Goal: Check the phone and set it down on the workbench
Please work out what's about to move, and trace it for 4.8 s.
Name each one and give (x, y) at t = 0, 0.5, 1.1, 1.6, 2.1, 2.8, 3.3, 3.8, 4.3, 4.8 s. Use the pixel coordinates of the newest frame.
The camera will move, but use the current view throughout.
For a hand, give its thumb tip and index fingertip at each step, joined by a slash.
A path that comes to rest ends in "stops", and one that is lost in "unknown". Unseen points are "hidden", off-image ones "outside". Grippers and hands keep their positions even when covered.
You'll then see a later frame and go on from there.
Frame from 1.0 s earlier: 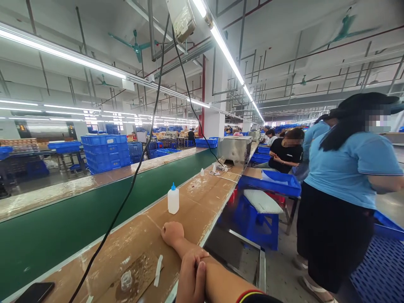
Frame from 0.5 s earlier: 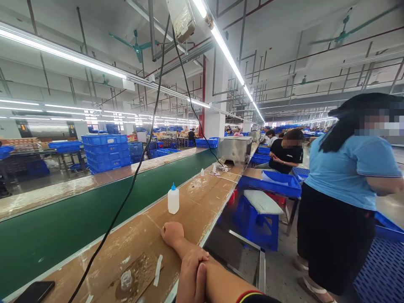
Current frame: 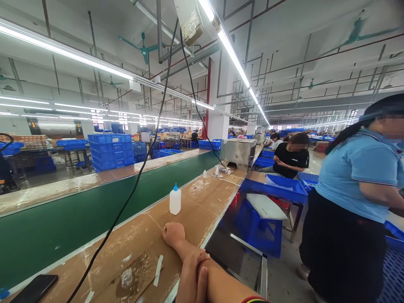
left hand: (201, 268)/(205, 257) (200, 270)/(206, 265) (199, 269)/(204, 265) (198, 272)/(205, 263) (198, 272)/(204, 267) (203, 263)/(209, 266) (208, 263)/(220, 266) (202, 278)/(212, 267) (203, 284)/(211, 269) (206, 287)/(213, 272)

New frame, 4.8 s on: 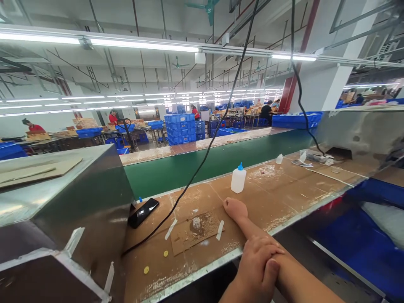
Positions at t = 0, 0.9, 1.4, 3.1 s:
left hand: (276, 262)/(287, 255) (277, 256)/(287, 251) (271, 246)/(283, 239) (268, 210)/(266, 217)
right hand: (226, 201)/(227, 206) (225, 198)/(227, 190) (222, 195)/(227, 188) unknown

